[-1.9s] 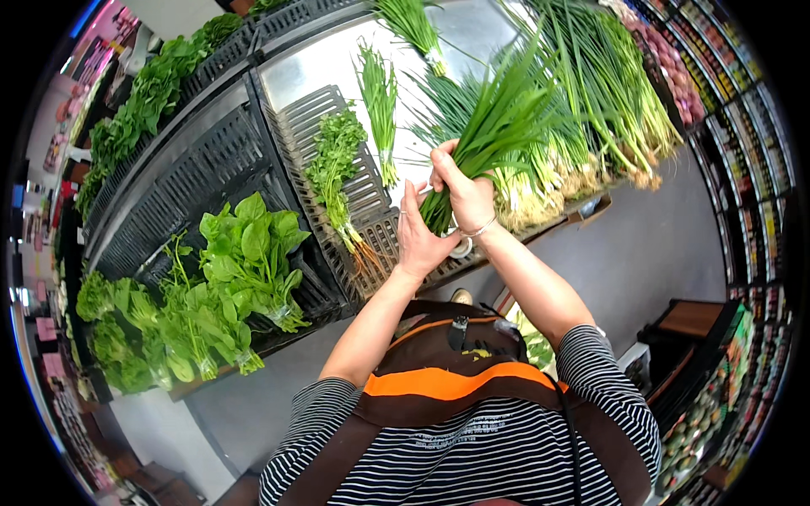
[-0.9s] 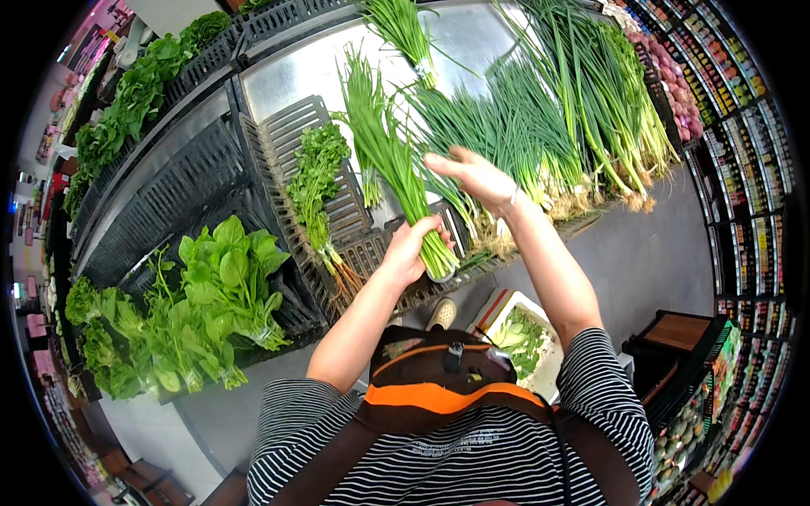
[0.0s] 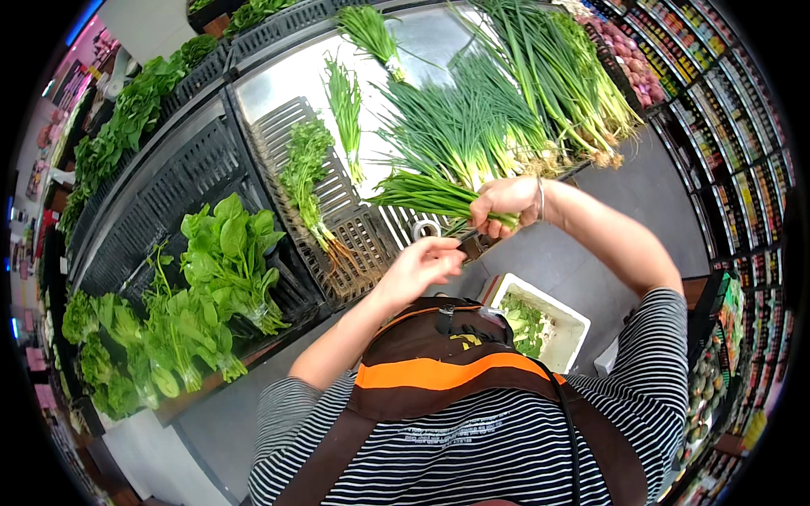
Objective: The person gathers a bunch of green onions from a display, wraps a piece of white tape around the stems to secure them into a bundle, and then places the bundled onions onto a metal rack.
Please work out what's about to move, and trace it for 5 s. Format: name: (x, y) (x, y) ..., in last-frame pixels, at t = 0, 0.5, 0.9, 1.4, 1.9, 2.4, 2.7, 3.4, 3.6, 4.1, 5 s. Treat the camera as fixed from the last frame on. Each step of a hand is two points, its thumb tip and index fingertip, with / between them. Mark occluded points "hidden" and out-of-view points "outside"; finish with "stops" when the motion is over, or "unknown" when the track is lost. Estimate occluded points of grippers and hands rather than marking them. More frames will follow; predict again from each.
thick bunch of flat-leaved green onions: (445, 199) (424, 191) (260, 160) (275, 198) (363, 240) (384, 238) (383, 230) (366, 225) (357, 249) (357, 255) (435, 255)
roll of white tape: (425, 231) (425, 231) (425, 231) (421, 236) (413, 243) (423, 263) (431, 271) (423, 250) (416, 220) (432, 211) (449, 204)
left hand: (456, 257)/(455, 243) (414, 183)/(409, 158) (225, 86)/(227, 92) (275, 127)/(266, 135) (378, 239)/(365, 233) (400, 249)/(386, 238) (394, 237)/(380, 225) (375, 220)/(357, 212) (380, 217)/(373, 204) (395, 215)/(402, 170) (426, 270)/(430, 250)
right hand: (474, 225)/(478, 224) (420, 185)/(426, 201) (425, 221)/(437, 212) (418, 234)/(423, 221) (420, 258)/(401, 214) (433, 274)/(404, 230) (451, 278)/(410, 236) (415, 234)/(404, 226) (407, 195)/(400, 189) (409, 187)/(409, 196) (452, 229)/(426, 152)

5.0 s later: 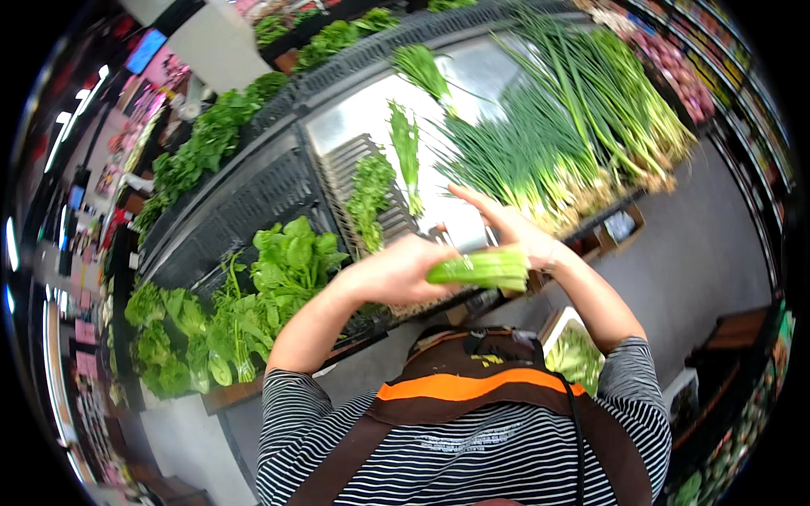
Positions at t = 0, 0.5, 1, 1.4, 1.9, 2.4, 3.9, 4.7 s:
thick bunch of flat-leaved green onions: (443, 272) (378, 262) (373, 304) (405, 290) (449, 268) (393, 143) (334, 130) (334, 130)
roll of white tape: (468, 230) (459, 250) (470, 272) (453, 316) (499, 293) (551, 181) (451, 243) (451, 243)
slender bunch of flat-leaved green onions: (406, 152) (406, 152) (406, 152) (406, 152) (406, 152) (406, 152) (410, 153) (469, 228)
left hand: (451, 289)/(457, 272) (416, 243)/(413, 244) (407, 308)/(417, 317) (383, 315)/(422, 232) (466, 272)/(493, 211) (416, 110)/(424, 85) (403, 177)/(403, 186) (491, 244)/(493, 235)
right hand: (479, 254)/(453, 185) (460, 290)/(452, 204) (474, 295)/(439, 237) (468, 323)/(417, 275) (513, 316)/(472, 273) (559, 200)/(539, 147) (427, 192)/(426, 198) (503, 289)/(503, 294)

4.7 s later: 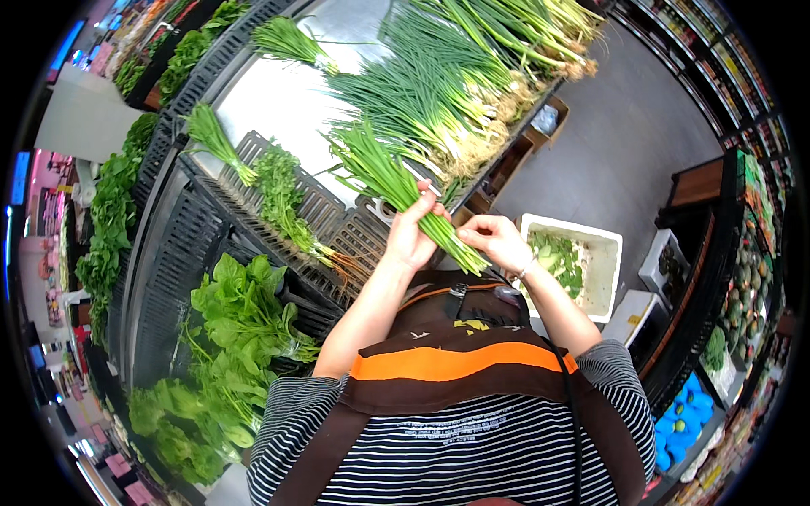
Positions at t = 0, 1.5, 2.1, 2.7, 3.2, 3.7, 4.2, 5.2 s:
slender bunch of flat-leaved green onions: (399, 190) (387, 212) (384, 214) (375, 208) (368, 214) (355, 238) (369, 235) (370, 232)
left hand: (429, 195)/(427, 183) (400, 209)/(406, 209) (402, 251)/(401, 236) (401, 247)/(402, 237) (389, 248)/(389, 236) (381, 250)/(378, 236) (397, 251)/(392, 243) (401, 244)/(397, 241)
right hand: (461, 235)/(463, 239) (600, 282)/(601, 285) (478, 227)/(477, 220) (425, 244)/(428, 232) (408, 258)/(415, 253) (524, 238)/(523, 237) (489, 240)/(489, 231) (422, 239)/(424, 227)

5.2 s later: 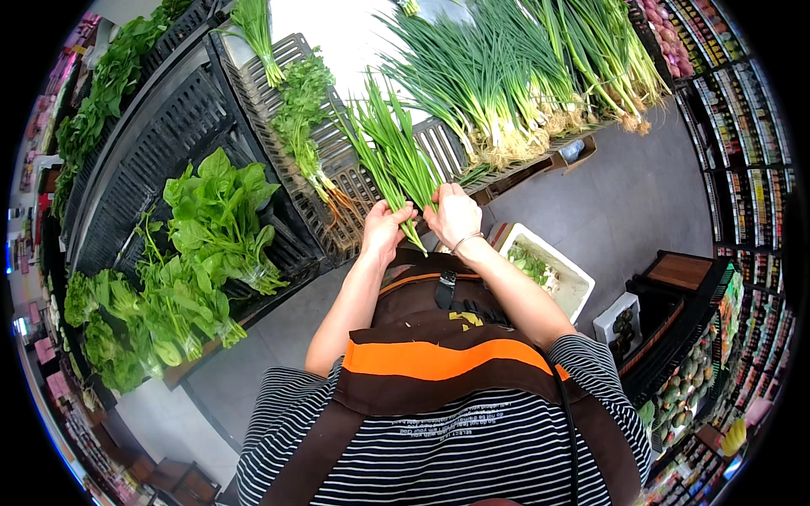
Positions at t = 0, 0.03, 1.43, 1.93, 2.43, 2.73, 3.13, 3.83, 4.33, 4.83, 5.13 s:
slender bunch of flat-leaved green onions: (385, 181) (384, 181) (370, 189) (367, 196) (373, 192) (376, 192) (391, 187) (366, 185) (367, 189) (369, 191) (380, 192)
left hand: (409, 205)/(404, 200) (409, 206)/(404, 201) (384, 207)/(386, 188) (392, 218)/(390, 206) (397, 213)/(396, 204) (401, 214)/(400, 205) (415, 212)/(418, 203) (390, 204)/(385, 193) (390, 207)/(387, 203) (393, 213)/(396, 206) (401, 211)/(408, 202)
right hand: (432, 209)/(439, 198) (432, 208)/(439, 198) (545, 269)/(544, 265) (447, 236)/(465, 220) (452, 221)/(456, 213) (460, 214)/(458, 209) (440, 228)/(441, 222) (533, 253)/(530, 251) (439, 233)/(453, 222) (424, 218)/(435, 217) (415, 237)/(424, 235)

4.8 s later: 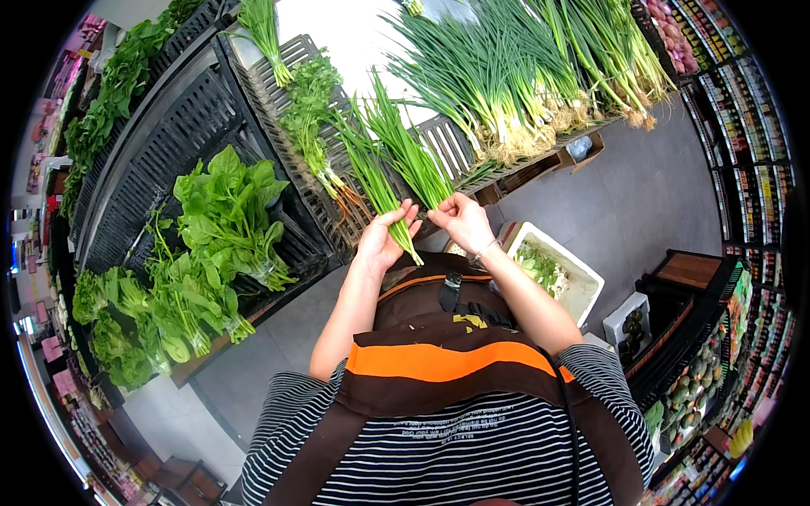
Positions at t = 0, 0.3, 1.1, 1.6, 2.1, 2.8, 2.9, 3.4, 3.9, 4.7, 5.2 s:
slender bunch of flat-leaved green onions: (377, 187) (388, 188) (373, 191) (381, 188) (397, 188) (378, 191) (377, 191) (377, 187) (388, 179) (380, 179) (363, 181)
left hand: (401, 209)/(405, 202) (409, 206)/(416, 198) (396, 206)/(398, 201) (405, 205)/(406, 201) (418, 206)/(420, 200) (397, 217)/(395, 202) (394, 218)/(393, 202) (404, 206)/(405, 206) (409, 202)/(413, 204) (387, 206)/(399, 204) (367, 204)/(380, 199)
right hand: (432, 214)/(443, 213) (423, 232)/(431, 231) (442, 222)/(449, 205) (443, 212)/(450, 210) (433, 226)/(438, 229) (555, 290)/(556, 288) (564, 298)/(563, 300) (448, 235)/(456, 219) (442, 227)/(448, 218) (410, 254)/(410, 233) (427, 207)/(435, 204)

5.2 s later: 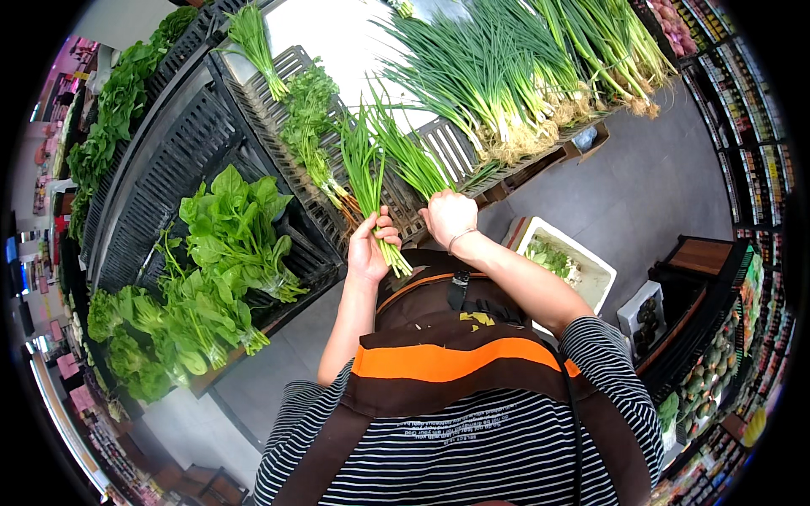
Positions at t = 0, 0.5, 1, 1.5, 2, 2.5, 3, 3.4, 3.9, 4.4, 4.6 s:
slender bunch of flat-leaved green onions: (367, 190) (374, 194) (386, 199) (379, 208) (377, 207) (378, 207) (372, 200) (375, 200) (376, 200) stops
left hand: (372, 213)/(384, 207) (389, 213)/(396, 211) (404, 215)/(416, 209) (397, 222)/(400, 222) (394, 224)/(400, 220) (396, 230)/(401, 222) (389, 226)/(393, 212) (392, 221)/(398, 212) (400, 223)/(403, 222) (394, 214)/(402, 218) (397, 209)/(405, 215)
right hand: (433, 212)/(440, 208) (422, 227)/(434, 227) (415, 234)/(426, 238) (428, 236)/(435, 238) (426, 258)/(434, 257) (414, 241)/(420, 243) (496, 254)/(505, 254) (582, 279)/(589, 285) (443, 254)/(440, 260) (460, 230)/(471, 225) (462, 224)/(469, 217)

